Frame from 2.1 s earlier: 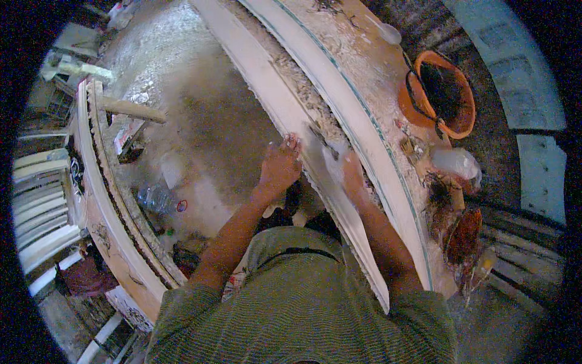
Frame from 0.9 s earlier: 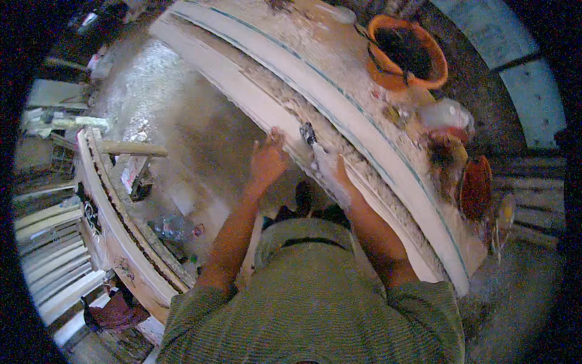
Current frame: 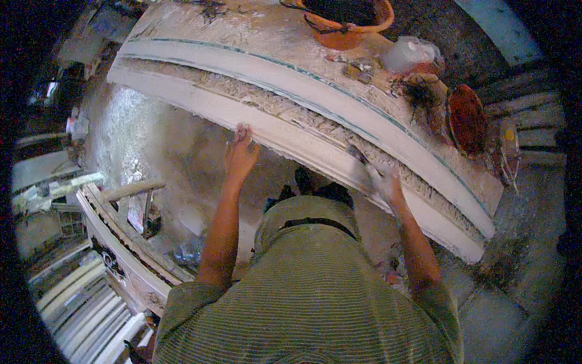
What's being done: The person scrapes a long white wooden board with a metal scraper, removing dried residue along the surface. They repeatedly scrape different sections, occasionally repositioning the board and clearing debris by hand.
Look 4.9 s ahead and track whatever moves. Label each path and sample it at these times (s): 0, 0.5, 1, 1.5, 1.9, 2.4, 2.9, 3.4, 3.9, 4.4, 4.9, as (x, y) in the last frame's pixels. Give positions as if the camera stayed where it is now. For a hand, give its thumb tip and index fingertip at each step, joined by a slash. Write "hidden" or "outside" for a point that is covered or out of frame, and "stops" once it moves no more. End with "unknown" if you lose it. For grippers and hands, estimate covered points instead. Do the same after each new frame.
metal scraper: (359, 157) (336, 144) (312, 128) (287, 115) (305, 111) (363, 162) (377, 166) (451, 214) (455, 233) (447, 191) (469, 215)
left hand: (256, 146)/(247, 126) (257, 144)/(248, 125) (258, 144)/(248, 126) (259, 141)/(247, 122) (301, 134)/(302, 129) (352, 169)/(354, 160) (369, 173)/(365, 162) (441, 220)/(443, 213) (451, 236)/(454, 229) (443, 193)/(440, 187) (464, 215)/(459, 211)
right hand: (368, 170)/(369, 167) (345, 156)/(344, 151) (315, 131)/(317, 135) (292, 124)/(296, 121) (325, 156)/(330, 137) (408, 220)/(411, 215) (406, 262)/(410, 260) (406, 288)/(410, 287) (451, 242)/(453, 236) (453, 229)/(443, 223) (466, 242)/(460, 236)

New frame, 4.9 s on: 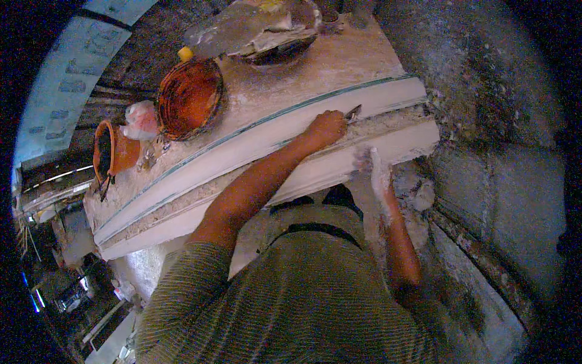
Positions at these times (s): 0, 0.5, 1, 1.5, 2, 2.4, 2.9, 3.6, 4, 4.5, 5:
metal scraper: (351, 114) (374, 105) (322, 121) (405, 102) (409, 101) (395, 109) (378, 118) (232, 166) (287, 137) (291, 137) (188, 187)
left hand: (339, 125)/(333, 126) (367, 118)/(358, 116) (318, 130)/(311, 134) (399, 104)/(393, 100) (397, 110)/(393, 103) (423, 109)/(420, 105) (283, 153)/(279, 141) (244, 221)/(236, 216) (237, 195)/(242, 183) (203, 183)/(218, 176) (199, 192)/(203, 188)
right hand: (372, 150)/(361, 150) (394, 174)/(386, 173) (418, 178)/(408, 176) (423, 171)/(413, 167) (431, 151)/(420, 148) (434, 153)/(425, 150) (403, 125)/(398, 114) (237, 158)/(238, 153) (298, 136)/(302, 132) (300, 138)/(302, 129) (199, 180)/(201, 180)

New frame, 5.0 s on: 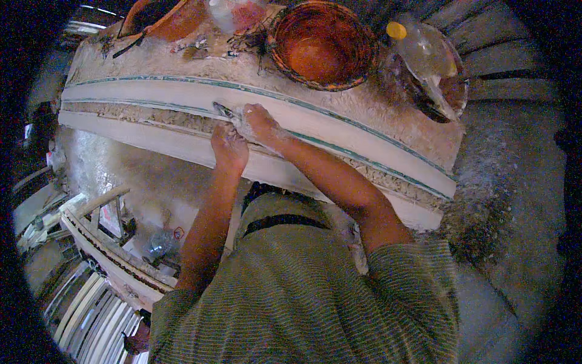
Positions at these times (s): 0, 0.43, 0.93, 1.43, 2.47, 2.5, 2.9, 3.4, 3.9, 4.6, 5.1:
metal scraper: (226, 113) (374, 163) (203, 111) (273, 122) (282, 133) (301, 140) (150, 104) (212, 111) (130, 99) (105, 96) (186, 107)
left hand: (229, 125)/(233, 122) (211, 140)/(215, 131) (197, 138)/(201, 128) (184, 126)/(195, 117) (147, 116)/(155, 108) (147, 118)/(154, 109) (142, 119)/(143, 111) (130, 121)/(133, 111) (110, 113)/(116, 105) (104, 106)/(109, 99) (97, 116)/(102, 109)
right hand: (245, 116)/(243, 116) (393, 174)/(385, 165) (215, 111)/(217, 109) (279, 132)/(283, 128) (289, 145)/(289, 129) (310, 156)/(310, 138) (161, 103)/(156, 99) (217, 101)/(218, 96) (142, 104)/(141, 93) (108, 101)/(113, 96) (192, 110)/(188, 102)

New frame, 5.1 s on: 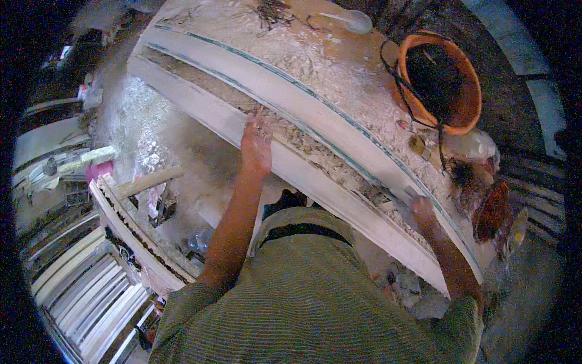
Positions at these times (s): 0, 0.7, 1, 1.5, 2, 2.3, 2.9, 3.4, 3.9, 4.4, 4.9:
metal scraper: (395, 197) (342, 146) (257, 88) (331, 139) (268, 99) (295, 117) (368, 181) (192, 61) (229, 72) (245, 82) (174, 49)
left hand: (250, 121)/(255, 112) (240, 109)/(248, 102) (229, 95)/(244, 91) (206, 81)/(211, 80) (198, 71)/(207, 68) (199, 75)/(207, 72) (186, 84)/(196, 79) (171, 81)/(181, 75) (171, 64)/(182, 62) (170, 53)/(185, 54) (147, 52)/(154, 50)
right hand: (403, 207)/(398, 193) (347, 159)/(351, 155) (258, 99)/(263, 92) (338, 149)/(340, 148) (271, 114)/(278, 106) (298, 133)/(301, 127) (375, 194)/(375, 180) (205, 62)/(211, 59) (228, 81)/(240, 85) (240, 91)/(249, 96) (177, 57)/(185, 53)

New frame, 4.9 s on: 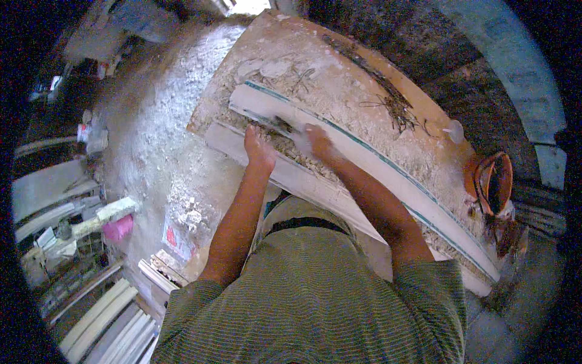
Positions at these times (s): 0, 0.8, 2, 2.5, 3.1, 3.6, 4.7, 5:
metal scraper: (283, 126) (331, 157) (247, 105) (248, 113) (234, 107) (266, 105) (276, 113) (268, 95)
left hand: (249, 126)/(256, 123) (228, 129)/(235, 123) (198, 107)/(209, 102) (197, 112)/(206, 108) (216, 91)/(217, 90) (250, 102)/(244, 100) (253, 95)/(240, 90) (249, 98)/(240, 91)
right hand: (296, 140)/(299, 133) (342, 164)/(338, 154) (253, 120)/(263, 111) (271, 126)/(266, 120) (253, 108)/(245, 103) (275, 109)/(280, 103) (290, 123)/(289, 117) (278, 103)/(283, 98)

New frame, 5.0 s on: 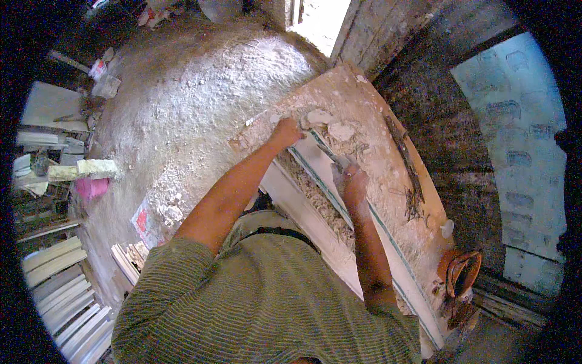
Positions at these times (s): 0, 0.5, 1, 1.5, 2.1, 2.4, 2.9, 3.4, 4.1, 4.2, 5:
metal scraper: (329, 156) (313, 138) (307, 139) (332, 144) (342, 175) (340, 171) (348, 181) (319, 177) (362, 215) (380, 232) (416, 291)
left hand: (301, 142)/(293, 129) (308, 184)/(310, 160) (307, 186)/(310, 164) (305, 172)/(306, 154) (290, 135)/(284, 134) (274, 111)/(273, 114) (291, 142)/(284, 133) (275, 142)/(275, 138) (252, 135)/(252, 131) (249, 130)/(249, 128) (303, 145)/(304, 136)
right hand: (336, 168)/(341, 164) (336, 144)/(339, 146) (330, 148)/(331, 147) (337, 144)/(342, 143) (344, 180)/(349, 178) (342, 183)/(346, 179) (355, 197)/(356, 187) (322, 197)/(325, 188) (363, 227)/(371, 221) (373, 234)/(384, 230) (425, 294)/(425, 293)

